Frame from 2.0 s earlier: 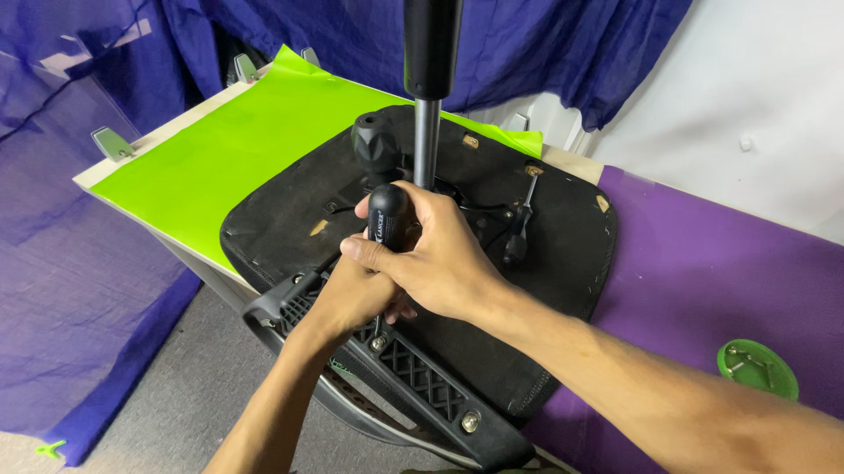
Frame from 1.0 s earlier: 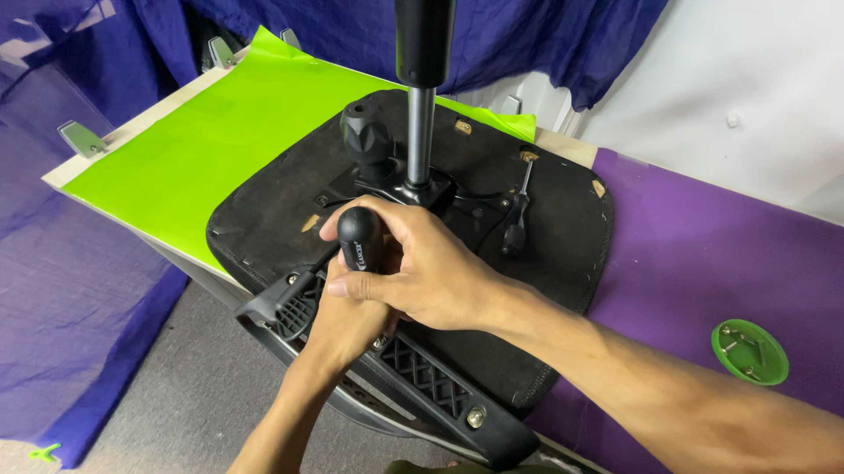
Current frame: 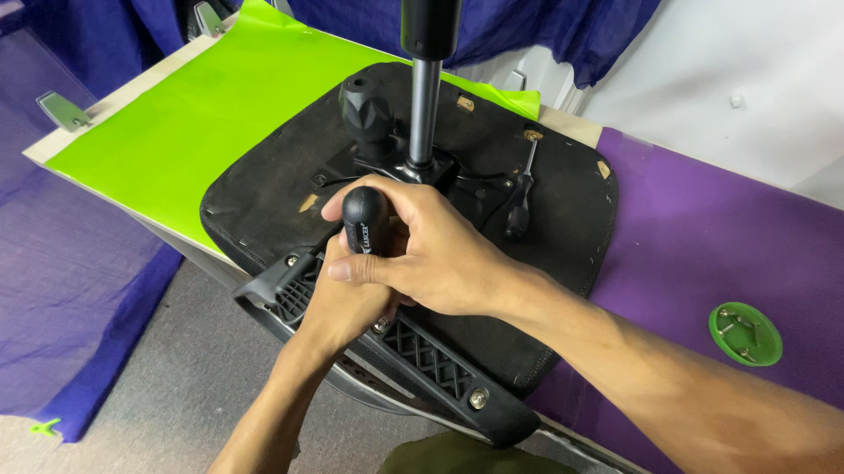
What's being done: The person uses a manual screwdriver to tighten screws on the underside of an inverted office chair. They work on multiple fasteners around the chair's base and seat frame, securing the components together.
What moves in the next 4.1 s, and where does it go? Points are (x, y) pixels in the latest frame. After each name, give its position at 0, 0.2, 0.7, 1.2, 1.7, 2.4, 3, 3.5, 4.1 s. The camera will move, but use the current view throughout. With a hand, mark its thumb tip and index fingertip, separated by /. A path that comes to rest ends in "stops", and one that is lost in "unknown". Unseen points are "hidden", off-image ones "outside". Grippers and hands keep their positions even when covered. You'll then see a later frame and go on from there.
large black-handled screwdriver: (365, 237) (365, 237) (358, 238) (365, 236) (363, 230) (357, 216) (357, 227) (360, 230) (375, 230)
left hand: (401, 266)/(406, 260) (400, 269)/(404, 255) (400, 272)/(400, 252) (417, 281)/(410, 284) (408, 294)/(413, 300) (390, 271)/(391, 276) (390, 278)/(391, 283) (396, 277)/(402, 269) (413, 261)/(422, 251)
right hand: (329, 278)/(330, 222) (329, 278)/(323, 218) (330, 277)/(333, 222) (325, 287)/(331, 268) (311, 256)/(340, 244) (320, 249)/(317, 199) (320, 262)/(316, 209) (329, 269)/(338, 207) (341, 260)/(362, 201)

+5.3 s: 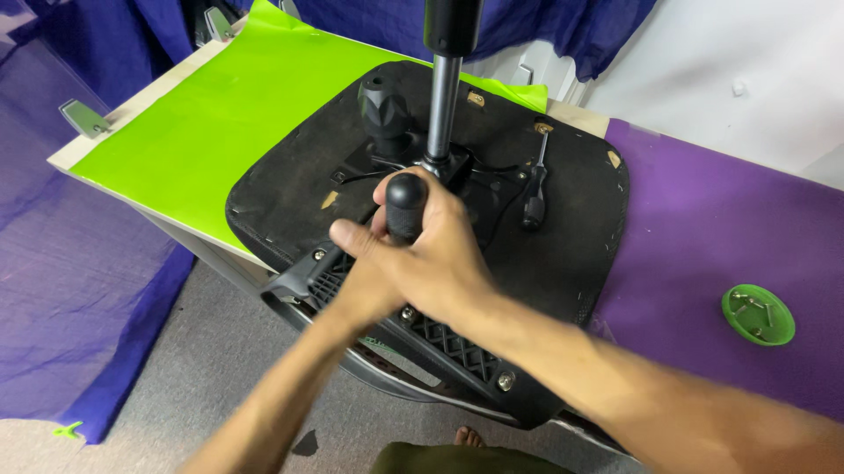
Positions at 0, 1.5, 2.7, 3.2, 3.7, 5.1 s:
large black-handled screwdriver: (405, 220) (421, 209) (434, 210) (423, 220) (416, 211) (406, 223)
left hand: (443, 254)/(430, 217) (454, 242)/(447, 218) (449, 269)/(451, 275) (446, 256)/(430, 246) (440, 269)/(444, 266) (428, 294)/(429, 300)
right hand: (330, 228)/(375, 201) (362, 210)/(394, 168) (368, 211)/(417, 225) (350, 224)/(391, 202) (358, 222)/(394, 233) (334, 248)/(389, 252)

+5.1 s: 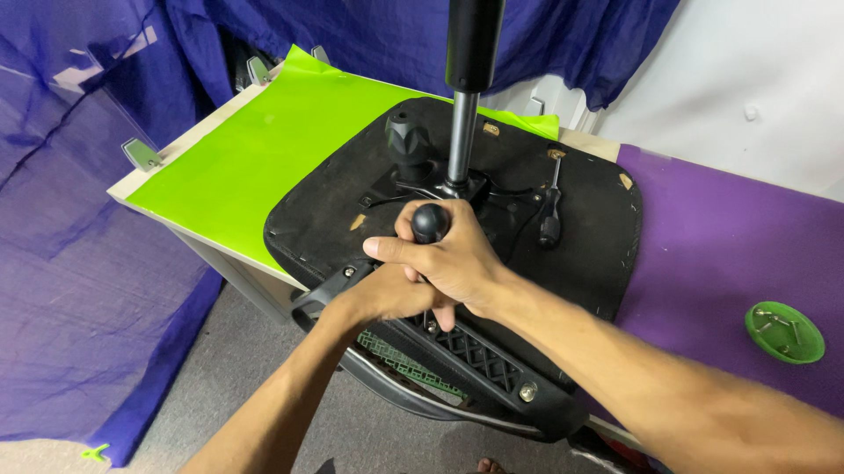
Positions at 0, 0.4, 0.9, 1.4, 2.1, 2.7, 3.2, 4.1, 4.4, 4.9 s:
large black-handled screwdriver: (430, 229) (427, 208) (427, 234) (423, 239) (422, 235) (442, 235) (447, 229) (448, 226) (445, 229) (436, 232)
left hand: (450, 297)/(451, 303) (455, 250)/(456, 255) (458, 270)/(461, 264) (455, 274)/(456, 265) (457, 268)/(462, 265) (463, 279)/(456, 280) (469, 268)/(467, 266) (468, 274)/(463, 243) (461, 274)/(469, 278) (459, 282)/(466, 284)
right hand: (369, 247)/(417, 251) (395, 223)/(404, 172) (402, 258)/(407, 212) (410, 261)/(390, 207) (418, 257)/(408, 228) (384, 252)/(430, 252) (384, 241)/(421, 219) (391, 240)/(429, 242) (389, 245)/(430, 251) (375, 247)/(420, 249)

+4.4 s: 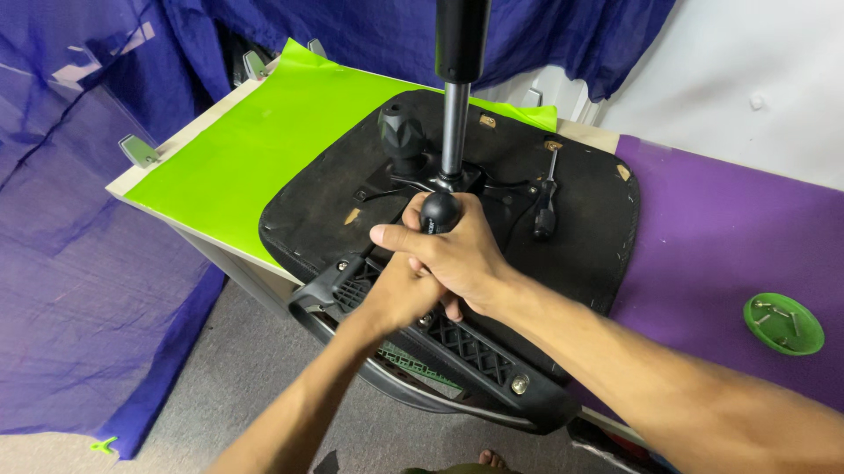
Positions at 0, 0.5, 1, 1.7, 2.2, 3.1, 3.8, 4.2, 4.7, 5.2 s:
left hand: (455, 267)/(463, 271) (453, 275)/(460, 277) (460, 263)/(448, 222) (461, 259)/(449, 236) (459, 255)/(447, 227) (460, 267)/(454, 275) (464, 256)/(453, 246) (463, 278)/(467, 285) (463, 241)/(444, 216) (457, 276)/(461, 283)
right hand: (380, 238)/(422, 243) (365, 240)/(410, 241) (366, 234)/(407, 245) (361, 233)/(402, 232) (367, 248)/(394, 210) (363, 238)/(404, 242) (384, 231)/(409, 205) (388, 234)/(423, 232) (374, 230)/(405, 204) (382, 239)/(421, 240)

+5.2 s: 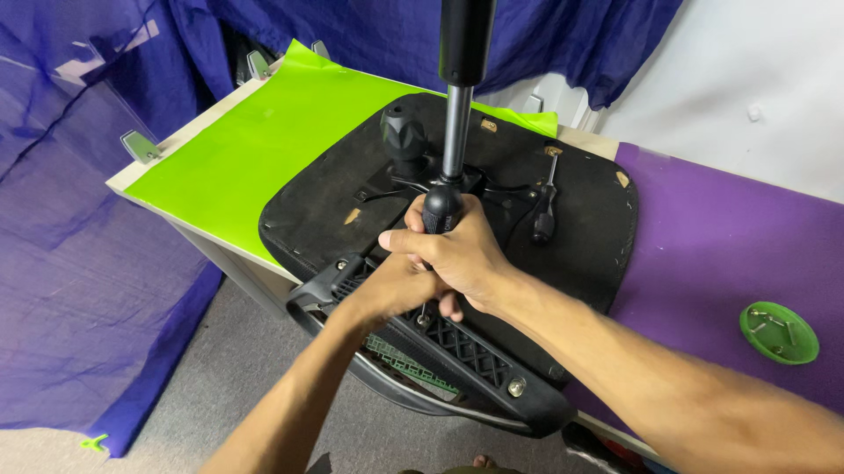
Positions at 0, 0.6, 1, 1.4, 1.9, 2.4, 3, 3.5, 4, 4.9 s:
large black-handled screwdriver: (439, 220) (439, 218) (439, 200) (434, 218) (435, 227) (427, 228) (420, 233) (437, 224) (428, 219) (415, 233)
left hand: (458, 278)/(462, 285) (455, 269)/(460, 222) (459, 254)/(459, 242) (453, 269)/(457, 252) (448, 281)/(456, 259) (454, 273)/(458, 283) (450, 268)/(443, 259) (453, 272)/(463, 271) (450, 270)/(455, 262) (439, 273)/(448, 276)
right hand: (386, 240)/(424, 241) (401, 227)/(409, 201) (407, 213)/(414, 168) (402, 233)/(411, 192) (400, 243)/(410, 207) (405, 246)/(405, 211) (374, 272)/(404, 211) (376, 239)/(421, 244) (388, 232)/(399, 218) (384, 258)/(403, 230)

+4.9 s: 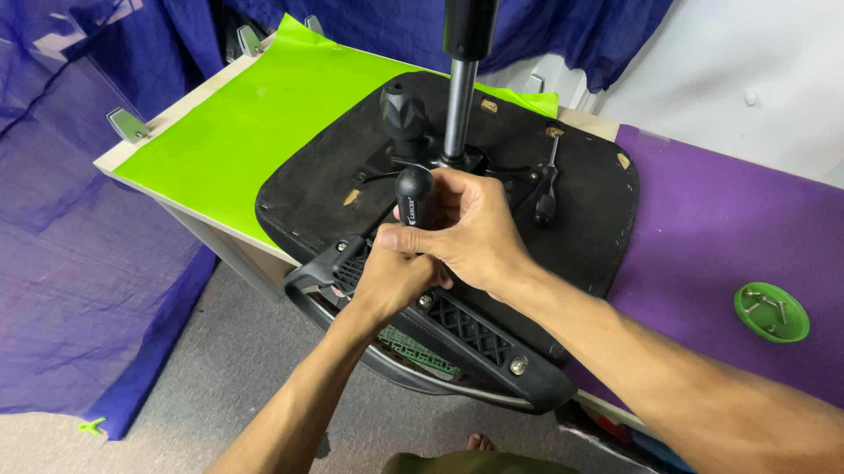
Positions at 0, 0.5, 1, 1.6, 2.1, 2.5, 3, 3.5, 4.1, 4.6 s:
large black-handled screwdriver: (414, 213) (412, 212) (398, 205) (443, 228) (440, 189) (442, 197) (438, 212) (438, 212) (428, 211) (426, 222)
left hand: (438, 255)/(447, 258) (438, 251)/(448, 258) (429, 242)/(431, 253) (471, 269)/(467, 259) (452, 236)/(442, 210) (458, 244)/(454, 223) (461, 258)/(460, 237) (449, 254)/(450, 237) (458, 249)/(445, 205) (450, 264)/(454, 273)
right hand: (383, 237)/(402, 210) (383, 236)/(392, 208) (397, 233)/(403, 173) (384, 237)/(412, 256) (402, 202)/(415, 194) (400, 213)/(412, 195) (394, 232)/(411, 209) (413, 243)/(418, 224) (372, 235)/(403, 186) (380, 251)/(413, 248)

